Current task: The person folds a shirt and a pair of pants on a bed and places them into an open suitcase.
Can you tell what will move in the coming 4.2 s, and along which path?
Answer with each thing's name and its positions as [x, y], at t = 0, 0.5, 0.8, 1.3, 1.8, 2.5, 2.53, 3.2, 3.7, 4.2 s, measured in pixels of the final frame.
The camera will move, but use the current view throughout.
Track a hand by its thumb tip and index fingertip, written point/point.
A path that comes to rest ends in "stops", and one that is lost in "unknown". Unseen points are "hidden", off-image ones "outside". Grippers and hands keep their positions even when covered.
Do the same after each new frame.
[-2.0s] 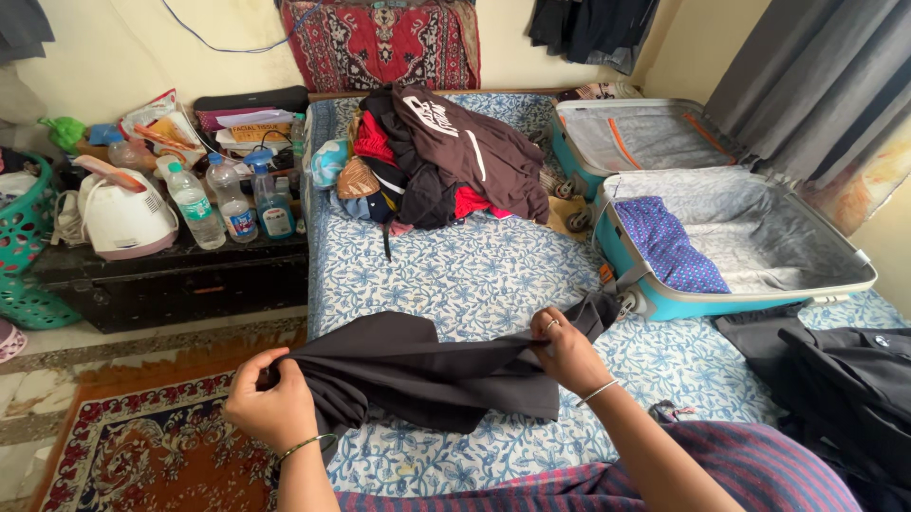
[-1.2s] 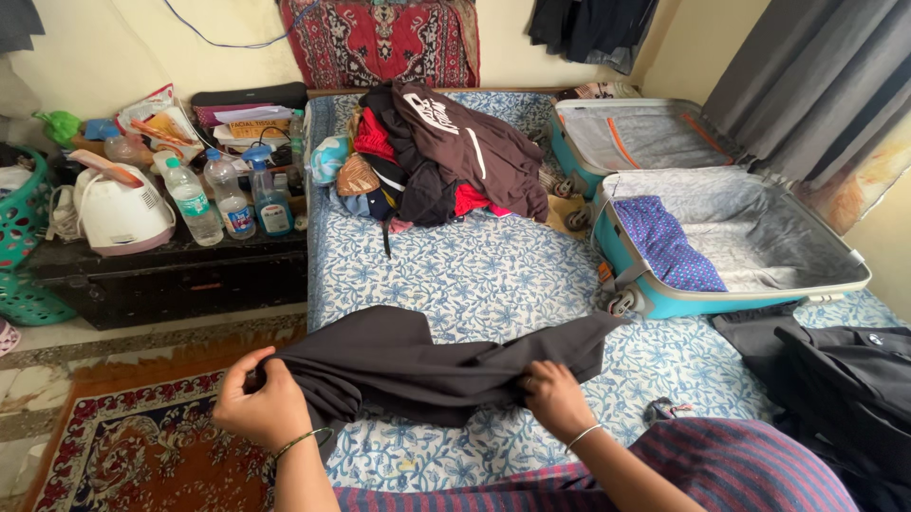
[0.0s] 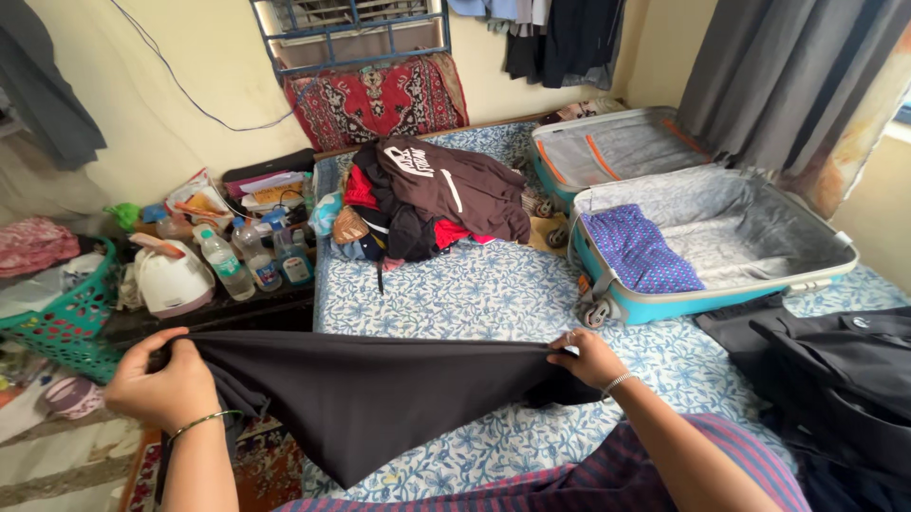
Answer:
black pants: [377, 391] [423, 391] [442, 395] [511, 387] [510, 374] [518, 382] stops
left hand: [179, 344]/[183, 332] [259, 358]/[259, 353] [321, 346]/[316, 342] [528, 366]/[514, 354] [490, 361]/[468, 347] [519, 347]/[509, 349] [521, 349]/[512, 352] [504, 345]/[503, 351] [499, 347]/[498, 353] [507, 352]/[506, 357]
right hand: [553, 363]/[553, 351] [577, 337]/[577, 327] [563, 328]/[570, 321] [550, 359]/[540, 335] [547, 326]/[549, 318] [548, 337]/[536, 325] [548, 337]/[536, 326] [557, 328]/[554, 321] [540, 339]/[536, 331] [536, 342]/[531, 334]

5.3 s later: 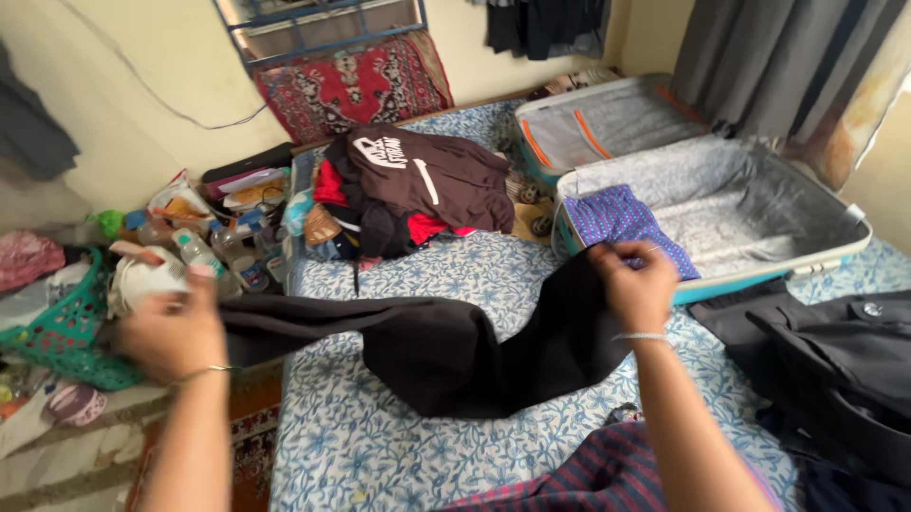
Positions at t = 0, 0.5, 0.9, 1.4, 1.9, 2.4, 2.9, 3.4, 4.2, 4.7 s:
black pants: [434, 356] [435, 397] [426, 449] [424, 459] [422, 462] [415, 437] [432, 401] [457, 345] [421, 344] [423, 350]
left hand: [210, 267]/[195, 305] [409, 391]/[406, 375] [427, 406]/[404, 366] [393, 377]/[388, 366] [399, 377]/[392, 368] [356, 349]/[358, 331] [397, 381]/[374, 304] [356, 415]/[350, 401] [421, 443]/[403, 440] [413, 444]/[404, 449]
right hand: [597, 250]/[615, 253] [469, 354]/[478, 334] [422, 385]/[427, 361] [391, 417]/[405, 371] [408, 385]/[412, 360] [420, 365]/[410, 328] [418, 277]/[394, 250] [508, 174]/[494, 138] [465, 307]/[459, 278] [525, 384]/[530, 350]

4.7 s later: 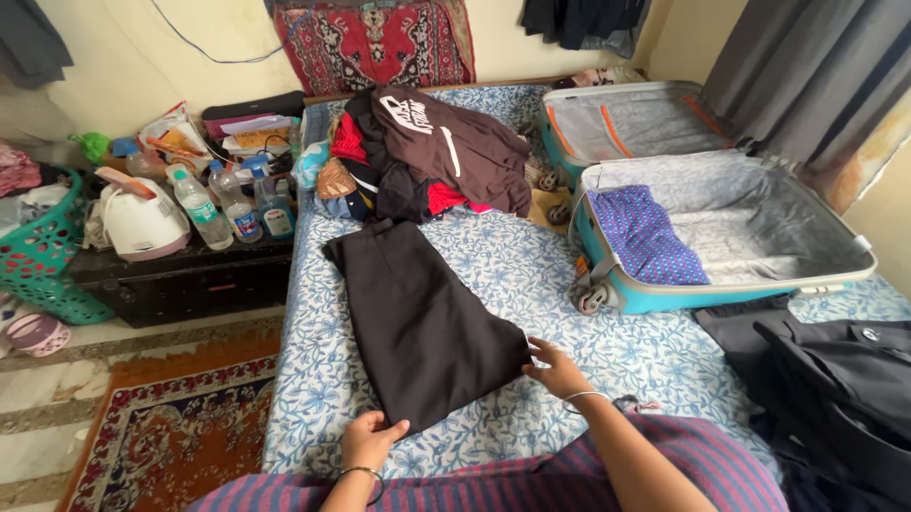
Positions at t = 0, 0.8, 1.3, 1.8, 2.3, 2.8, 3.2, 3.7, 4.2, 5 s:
black pants: [424, 327] [429, 330] [430, 330] [430, 335] [429, 309] [479, 325] [471, 278] [471, 218] [452, 350] [460, 319]
left hand: [407, 421]/[397, 425] [392, 426]/[379, 426] [410, 431]/[395, 437] [391, 412]/[388, 426] [381, 352]/[384, 355] [318, 136]/[321, 136] [380, 120]/[383, 126] [376, 222]/[378, 223] [392, 450]/[397, 413] [401, 310]/[396, 315]
right hand: [525, 371]/[531, 338] [533, 359]/[530, 362] [532, 361]/[531, 364] [533, 373]/[534, 363] [554, 345]/[552, 341] [625, 134]/[612, 44] [587, 119]/[608, 85] [594, 227]/[599, 201] [559, 413]/[552, 399] [527, 287]/[545, 280]

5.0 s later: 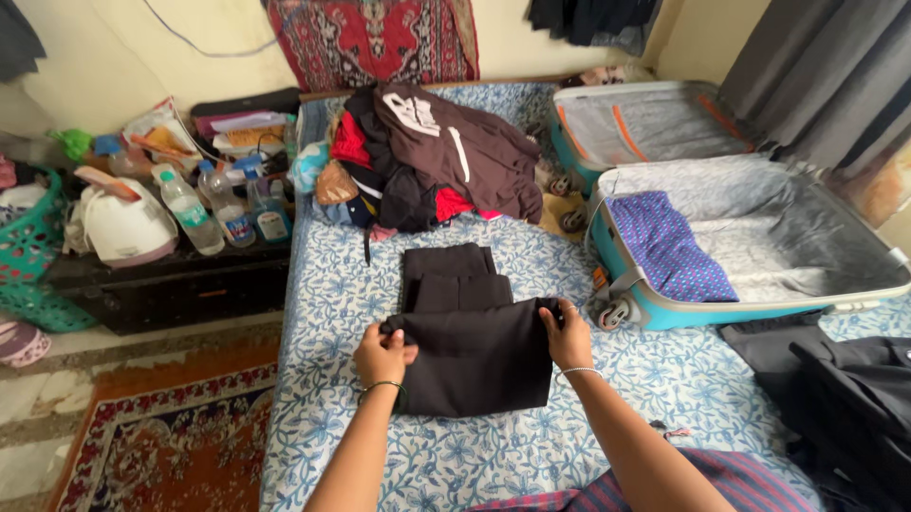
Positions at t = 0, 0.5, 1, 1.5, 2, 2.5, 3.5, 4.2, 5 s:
black pants: [467, 341] [469, 331] [468, 342] [462, 367] [458, 391] [457, 369] [448, 365] [446, 370] [453, 360]
left hand: [403, 332]/[398, 336] [471, 378]/[449, 340] [422, 416]/[422, 372] [410, 423]/[414, 404] [387, 398]/[377, 376] [437, 415]/[421, 378] [438, 447]/[430, 392] [434, 444]/[422, 393] [436, 419]/[420, 382]
right hand: [541, 308]/[559, 300] [488, 380]/[494, 342] [526, 415]/[512, 359] [540, 415]/[527, 383] [537, 389]/[537, 382] [522, 322]/[528, 318] [442, 361]/[455, 323] [508, 376]/[519, 352] [467, 377]/[469, 381]

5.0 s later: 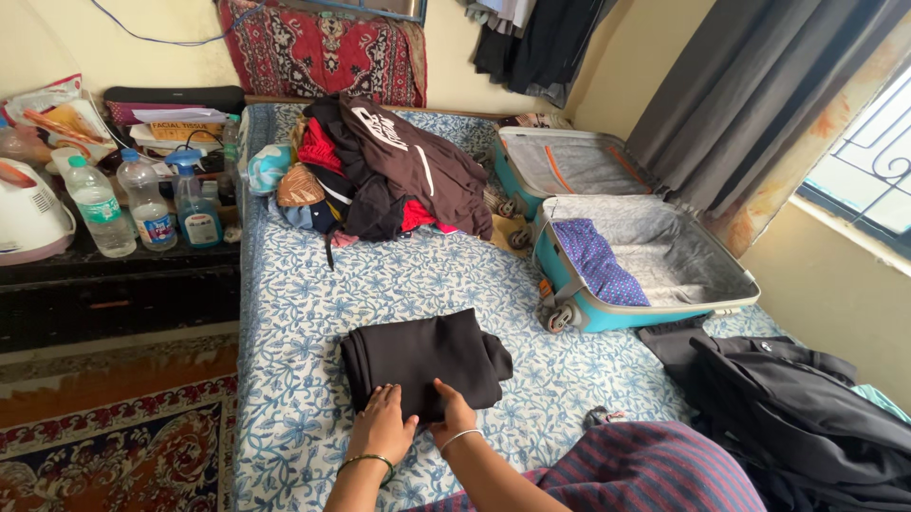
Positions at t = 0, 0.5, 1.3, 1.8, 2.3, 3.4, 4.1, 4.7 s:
black pants: [424, 364] [441, 360] [613, 255] [609, 208] [599, 192] [601, 238] [594, 243] [604, 240]
left hand: [414, 419]/[395, 385] [404, 400]/[384, 354] [510, 332]/[509, 309] [502, 360]/[497, 327] [507, 364]/[500, 327] [503, 347]/[501, 324] [503, 346]/[500, 327] [508, 383]/[503, 327]
right hand: [438, 379]/[436, 385] [463, 356]/[462, 359] [635, 261]/[621, 258] [618, 220]/[610, 217] [610, 192]/[601, 189] [556, 239]/[549, 223] [546, 250]/[540, 250] [582, 286]/[574, 278]

